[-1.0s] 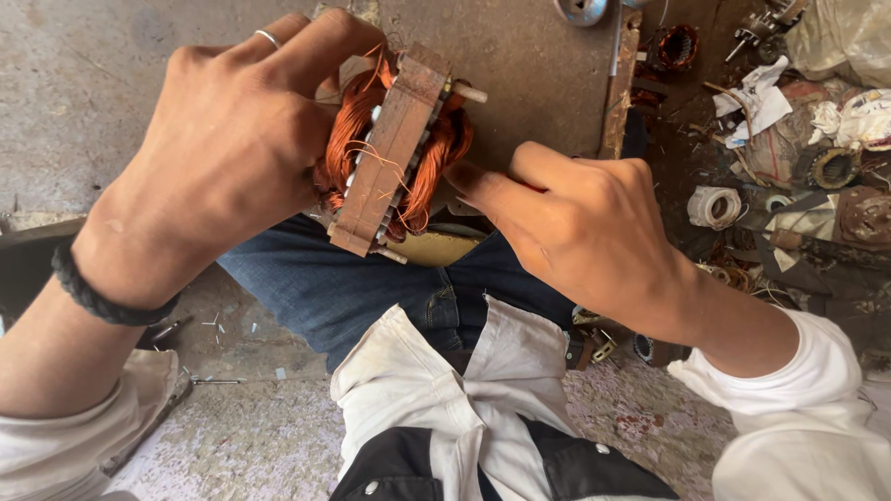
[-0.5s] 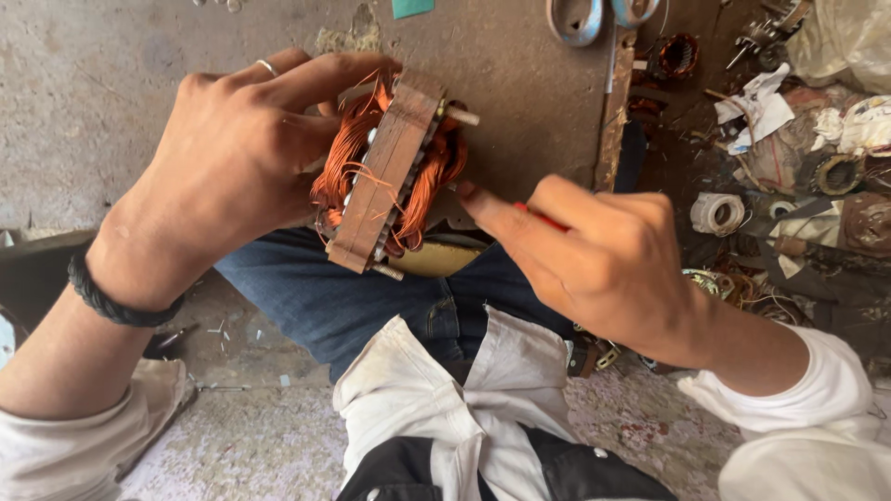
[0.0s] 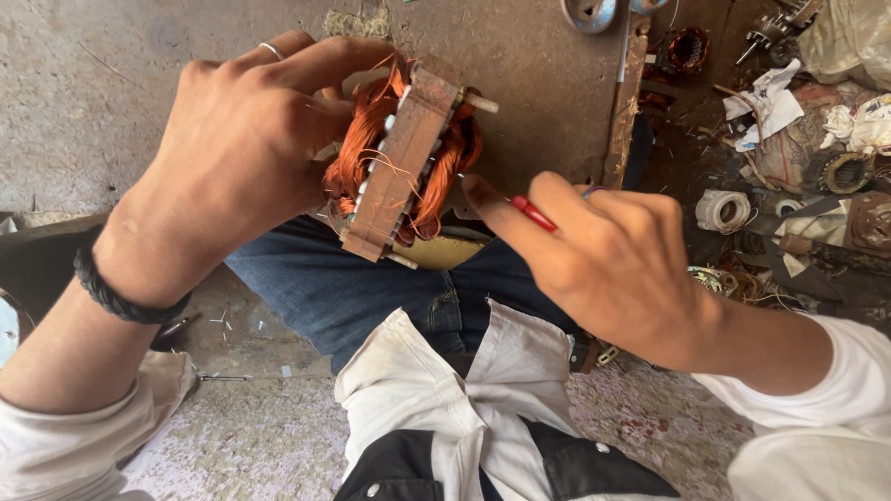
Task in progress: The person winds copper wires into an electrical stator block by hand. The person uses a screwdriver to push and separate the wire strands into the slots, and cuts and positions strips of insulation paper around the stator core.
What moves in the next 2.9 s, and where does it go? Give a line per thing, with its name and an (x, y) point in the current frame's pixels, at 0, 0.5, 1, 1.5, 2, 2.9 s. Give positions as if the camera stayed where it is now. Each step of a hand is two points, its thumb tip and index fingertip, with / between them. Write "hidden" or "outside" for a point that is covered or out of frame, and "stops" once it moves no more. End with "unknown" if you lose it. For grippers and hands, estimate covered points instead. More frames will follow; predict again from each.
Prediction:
stator block with copper windings: (402, 160) (401, 149) (361, 140) (394, 160) (401, 156) (416, 145)
red-handled flat screwdriver: (522, 206) (511, 185) (512, 204) outside hidden hidden
left hand: (350, 151)/(364, 120) (346, 153)/(378, 112) (346, 151)/(346, 105) (342, 141)/(340, 131) (342, 148)/(356, 127) (314, 183)/(313, 184)
right hand: (525, 212)/(477, 187) (512, 196)/(465, 178) (543, 209)/(524, 188) outside/(587, 27) (447, 167)/(450, 155) (478, 195)/(480, 194)

